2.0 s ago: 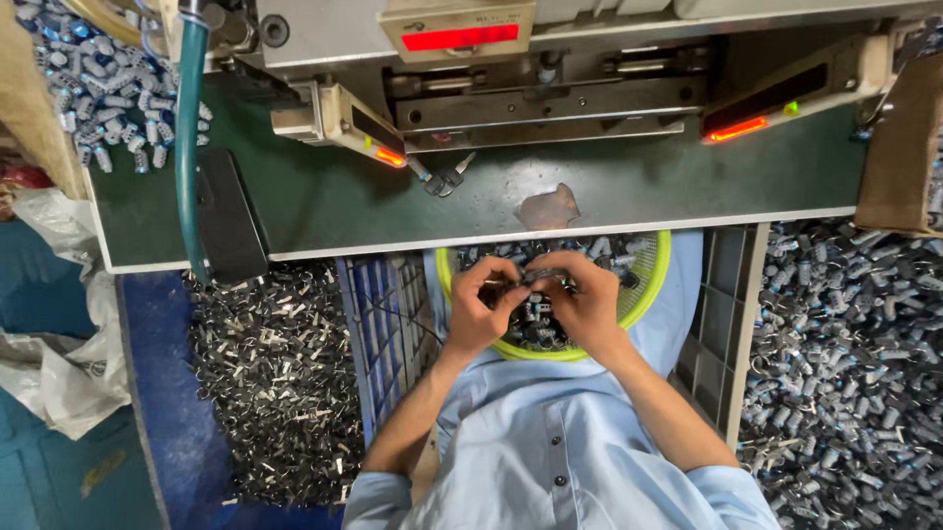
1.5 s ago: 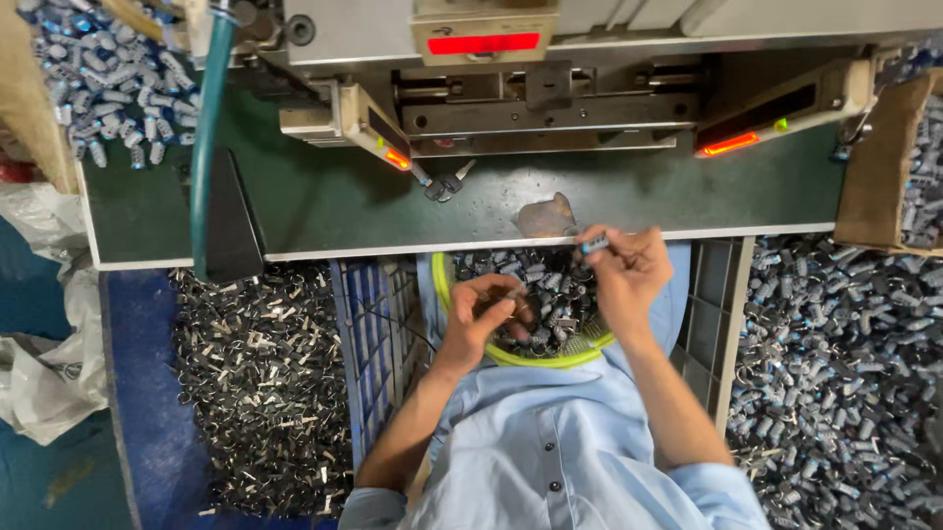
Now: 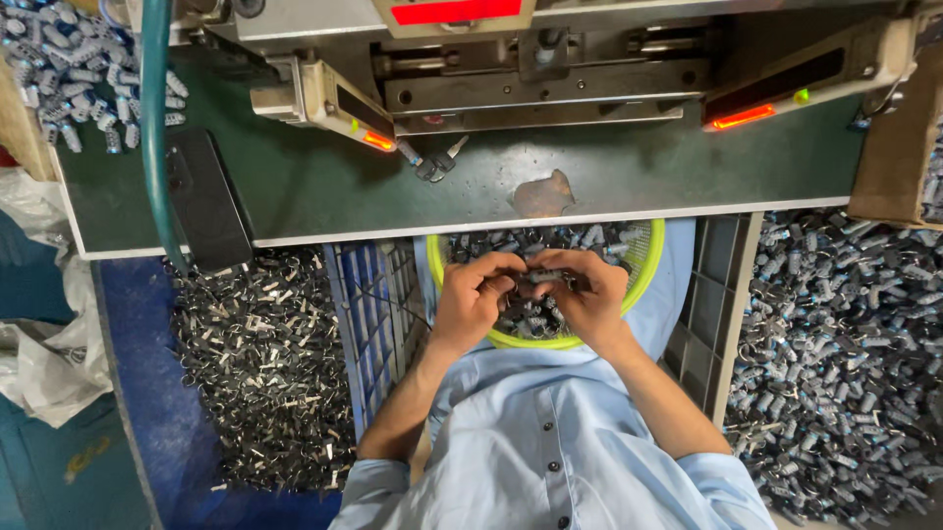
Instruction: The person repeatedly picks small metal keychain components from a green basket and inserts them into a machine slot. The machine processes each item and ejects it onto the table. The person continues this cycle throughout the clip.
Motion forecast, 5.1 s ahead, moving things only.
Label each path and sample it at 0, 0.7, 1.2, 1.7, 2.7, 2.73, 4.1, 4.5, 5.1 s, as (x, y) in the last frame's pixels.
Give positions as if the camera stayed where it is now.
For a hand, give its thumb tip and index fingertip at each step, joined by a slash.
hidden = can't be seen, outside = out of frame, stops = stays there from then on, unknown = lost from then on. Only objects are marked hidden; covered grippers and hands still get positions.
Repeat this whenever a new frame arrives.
grey lock cylinder with blue cap: (545, 275) (600, 133) (548, 51) (548, 51) hidden hidden hidden hidden hidden
grey lock cylinder with blue cap: hidden hidden hidden hidden (576, 215) (579, 198) (549, 56) hidden hidden
grey lock cylinder with blue cap: hidden hidden hidden hidden hidden hidden (537, 263) (609, 152) (553, 56)
bunch of small black-headed keys: (510, 283) (507, 287) (488, 285) (498, 287) (499, 278) (499, 280) (514, 294) (484, 309) (477, 319)
left hand: (507, 278)/(524, 266) (482, 271)/(495, 283) (504, 294)/(474, 294) (515, 293)/(510, 283) (494, 272)/(491, 265) (494, 274)/(489, 268) (511, 291)/(518, 267) (509, 306)/(496, 301) (515, 328)/(500, 319)
right hand: (544, 276)/(550, 264) (606, 129)/(635, 123) (596, 131)/(571, 112) (570, 271)/(560, 265) (570, 210)/(605, 208) (579, 192)/(610, 191) (534, 264)/(554, 248) (606, 140)/(655, 128) (582, 102)/(566, 105)

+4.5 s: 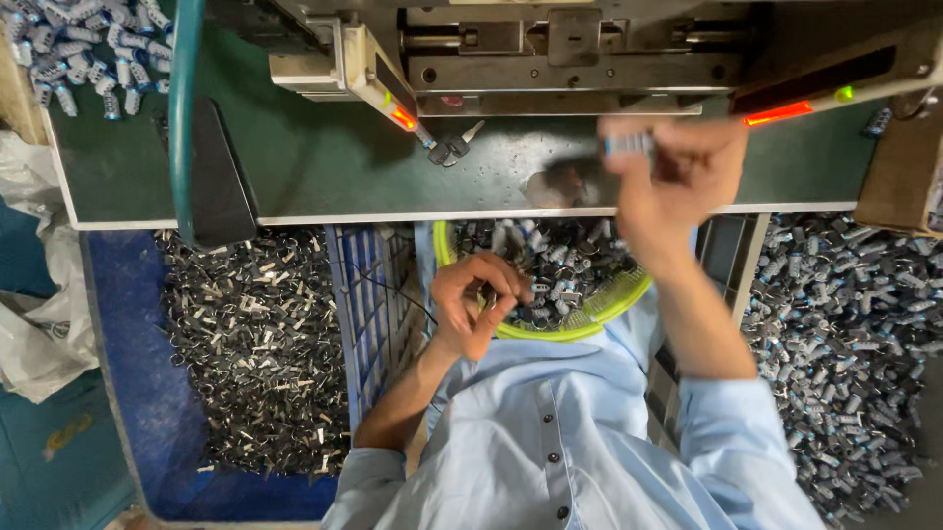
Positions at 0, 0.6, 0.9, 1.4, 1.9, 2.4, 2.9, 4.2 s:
grey lock cylinder with blue cap: (628, 144) (578, 43) (578, 43) hidden hidden hidden hidden hidden
grey lock cylinder with blue cap: hidden hidden (536, 276) (599, 234) (585, 224) (579, 33) (573, 46) hidden
grey lock cylinder with blue cap: hidden hidden hidden hidden hidden hidden (525, 259) (585, 19)
bunch of small black-headed keys: (491, 297) (483, 307) (499, 296) (502, 276) (503, 293) (513, 271) (502, 267) (479, 261)
left hand: (516, 296)/(503, 290) (521, 317)/(506, 308) (524, 302)/(508, 280) (523, 293)/(531, 260) (532, 310)/(522, 289) (514, 289)/(493, 273) (520, 278)/(507, 254) (490, 261)/(493, 247)
right hand: (625, 132)/(676, 122) (607, 91)/(591, 93) (534, 272)/(530, 255) (596, 235)/(631, 221) (576, 230)/(610, 212) (613, 53)/(586, 36) (535, 273)/(545, 248) (619, 36)/(608, 29)

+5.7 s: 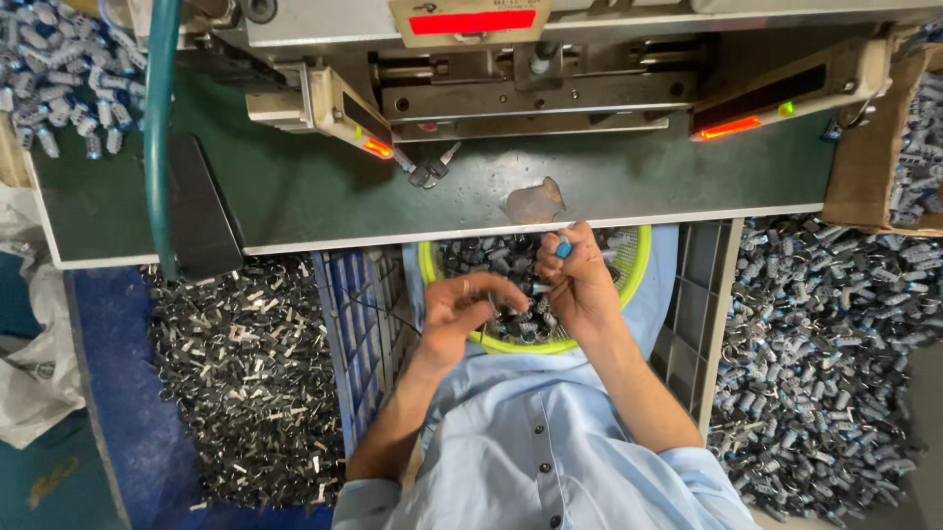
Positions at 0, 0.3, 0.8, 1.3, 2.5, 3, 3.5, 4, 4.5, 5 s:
grey lock cylinder with blue cap: (563, 249) (569, 239) (576, 130) (542, 61) hidden hidden hidden hidden hidden hidden
grey lock cylinder with blue cap: hidden hidden hidden hidden (575, 226) (544, 58) (544, 70) hidden hidden hidden
grey lock cylinder with blue cap: hidden hidden hidden hidden hidden hidden (509, 276) (521, 275) (549, 57) (541, 61)
bunch of small black-headed keys: (483, 305) (497, 310) (479, 301) (483, 294) (479, 289) (466, 282) (484, 287) (482, 285) (466, 302) (460, 301)
left hand: (488, 310)/(513, 300) (496, 318)/(516, 328) (499, 304)/(502, 297) (488, 296)/(491, 288) (501, 283)/(503, 275) (466, 276)/(475, 274) (484, 291)/(485, 279) (504, 280)/(497, 271) (471, 294)/(476, 309) (464, 295)/(472, 305)
right hand: (560, 252)/(575, 237) (562, 251)/(584, 227) (584, 133)/(609, 128) (583, 120)/(557, 101) (582, 222)/(599, 223) (578, 62)/(554, 48) (536, 278)/(523, 261) (529, 277)/(543, 270) (582, 78)/(574, 66) (524, 269)/(509, 240)

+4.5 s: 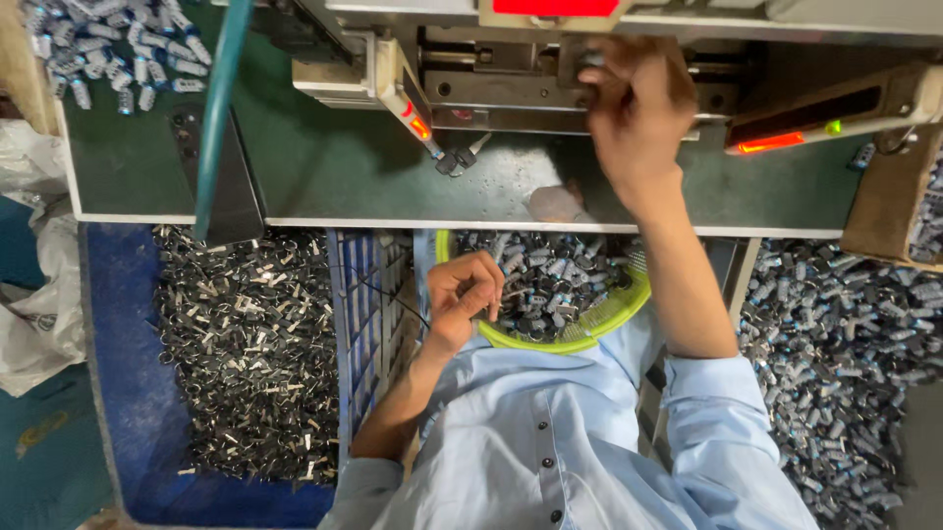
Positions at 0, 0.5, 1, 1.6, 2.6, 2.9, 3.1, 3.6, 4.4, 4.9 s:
grey lock cylinder with blue cap: hidden hidden (535, 277) (613, 233) (585, 62) (579, 70) (579, 70) (579, 70) hidden hidden
grey lock cylinder with blue cap: hidden hidden hidden hidden hidden hidden (541, 295) (557, 271) (580, 58) hidden
bunch of small black-headed keys: (480, 294) (475, 293) (500, 284) (487, 297) (484, 298) (495, 295) (516, 300) hidden hidden hidden
left hand: (486, 287)/(488, 303) (480, 287)/(485, 298) (520, 279)/(513, 267) (499, 275)/(498, 300) (501, 287)/(492, 319) (508, 291)/(498, 310) (533, 306)/(526, 283) (525, 300)/(536, 281) (504, 275)/(508, 264) (520, 276)/(515, 253)
right hand: (622, 83)/(617, 70) (542, 268)/(531, 237) (550, 274)/(556, 266) (607, 235)/(626, 227) (612, 64)/(596, 64) (535, 276)/(539, 250) (562, 297)/(555, 290) (555, 276)/(580, 269) (600, 77)/(591, 49) (542, 274)/(549, 264)

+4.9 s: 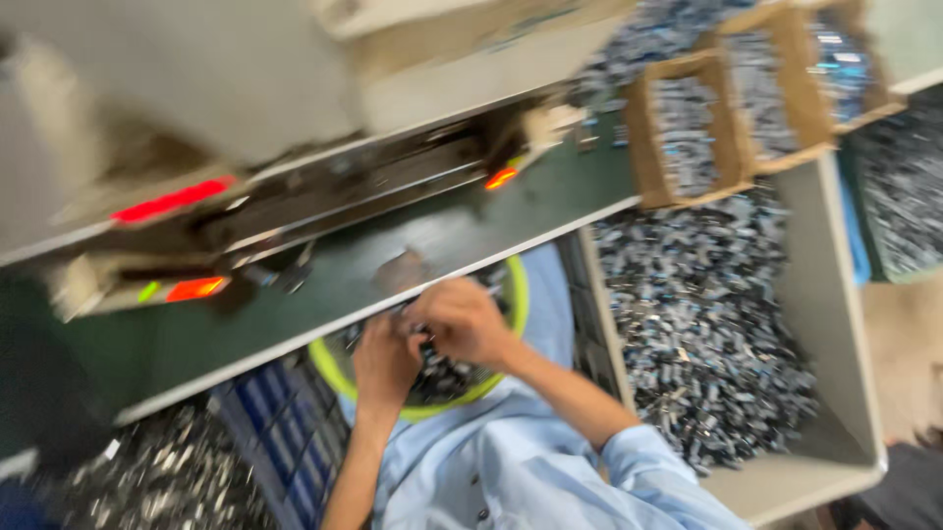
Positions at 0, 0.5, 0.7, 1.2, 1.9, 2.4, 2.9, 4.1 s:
left hand: (418, 337)/(405, 318) (401, 348)/(401, 334) (391, 343)/(383, 325) (403, 313)/(393, 297) (397, 301)/(386, 291) (404, 300)/(390, 294) (408, 317)/(400, 311) (382, 328)/(365, 320)
right hand: (419, 334)/(416, 325) (421, 335)/(416, 327) (414, 352)/(404, 334) (420, 342)/(408, 334) (429, 301)/(423, 295) (338, 188)/(319, 137) unknown

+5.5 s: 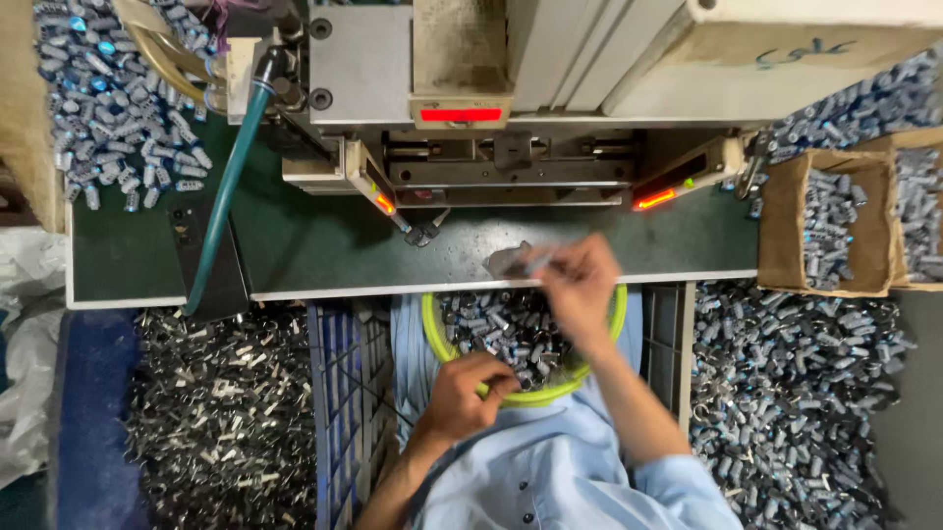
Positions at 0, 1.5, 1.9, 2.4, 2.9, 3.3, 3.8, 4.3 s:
grey lock cylinder with blue cap: (538, 265) (512, 150) (512, 150) hidden hidden hidden hidden hidden
grey lock cylinder with blue cap: hidden hidden (519, 344) (529, 337) (519, 159) (514, 162) (514, 162) hidden
bunch of small black-headed keys: hidden hidden hidden hidden (448, 344) (454, 351) (474, 345) (474, 345)
left hand: (513, 380)/(508, 375) (495, 321)/(489, 303) (502, 348)/(502, 340) (490, 374)/(497, 364) (456, 344)/(453, 333) (422, 338)/(436, 334) (466, 340)/(473, 334) (494, 349)/(491, 343)
right hand: (531, 265)/(554, 257) (516, 306)/(513, 295) (529, 345)/(522, 329) (533, 333)/(544, 330) (547, 177)/(547, 168) (536, 219)/(525, 215) (517, 353)/(505, 336) (512, 338)/(521, 326)

